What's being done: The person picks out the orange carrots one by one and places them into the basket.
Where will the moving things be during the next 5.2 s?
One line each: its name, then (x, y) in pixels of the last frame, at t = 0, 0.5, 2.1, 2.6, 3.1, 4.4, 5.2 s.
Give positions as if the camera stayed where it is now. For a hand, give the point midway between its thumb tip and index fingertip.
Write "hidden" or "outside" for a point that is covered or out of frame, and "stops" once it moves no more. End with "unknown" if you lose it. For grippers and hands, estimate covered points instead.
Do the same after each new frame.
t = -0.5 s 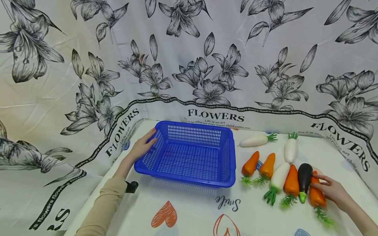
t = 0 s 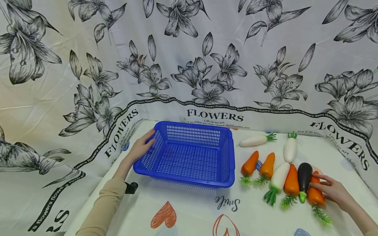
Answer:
orange toy carrot with green leaves: (315, 193) (316, 193) hidden hidden (316, 180) (285, 163) (258, 157)

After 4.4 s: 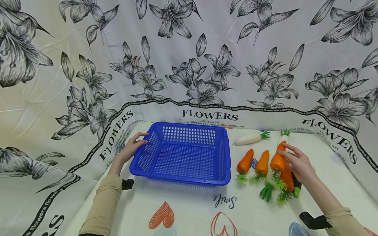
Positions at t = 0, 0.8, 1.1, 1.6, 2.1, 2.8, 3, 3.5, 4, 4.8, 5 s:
orange toy carrot with green leaves: (279, 159) (253, 155) (245, 152) (232, 147) (224, 147) (207, 146) (202, 147) (194, 149) (193, 154) (193, 163) (190, 160)
right hand: (277, 147) (253, 143) (244, 140) (232, 135) (224, 134) (206, 135) (201, 136) (194, 139) (190, 144) (188, 153) (188, 155)

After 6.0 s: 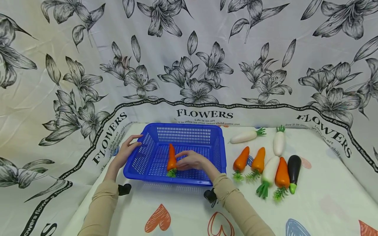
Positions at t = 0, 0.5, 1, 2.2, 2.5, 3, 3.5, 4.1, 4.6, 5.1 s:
right hand: (171, 163) (173, 162) (175, 161) (179, 152) (179, 152) (184, 156) (189, 157) (200, 150) (209, 147) (219, 146)

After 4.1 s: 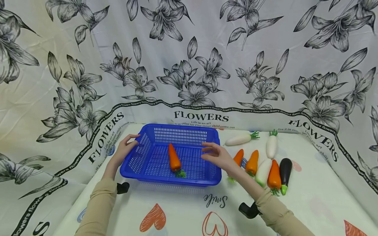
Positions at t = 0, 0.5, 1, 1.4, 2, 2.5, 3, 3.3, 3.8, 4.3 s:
right hand: (197, 151) (206, 148) (216, 147) (226, 145) (238, 148) (235, 152) (232, 156) (233, 157) (230, 158) (228, 158)

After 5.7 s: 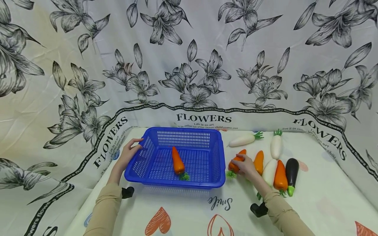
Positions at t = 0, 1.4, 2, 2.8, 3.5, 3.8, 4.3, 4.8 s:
orange toy carrot with green leaves: (236, 163) (236, 152) (232, 150) (223, 148) (210, 149) (206, 149) (200, 150) (191, 152)
right hand: (232, 159) (231, 147) (229, 145) (219, 144) (206, 145) (201, 146) (195, 147) (186, 149)

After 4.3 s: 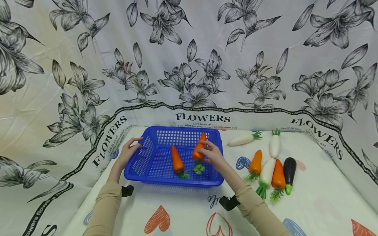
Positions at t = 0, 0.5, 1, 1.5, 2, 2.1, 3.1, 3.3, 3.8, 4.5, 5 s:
orange toy carrot with green leaves: (199, 149) (191, 152) (184, 151) (185, 152) (184, 157) (183, 158) (182, 162) (182, 163) (180, 162) stops
right hand: (194, 146) (186, 148) (179, 148) (179, 151) (177, 155) (177, 156) (177, 163) stops

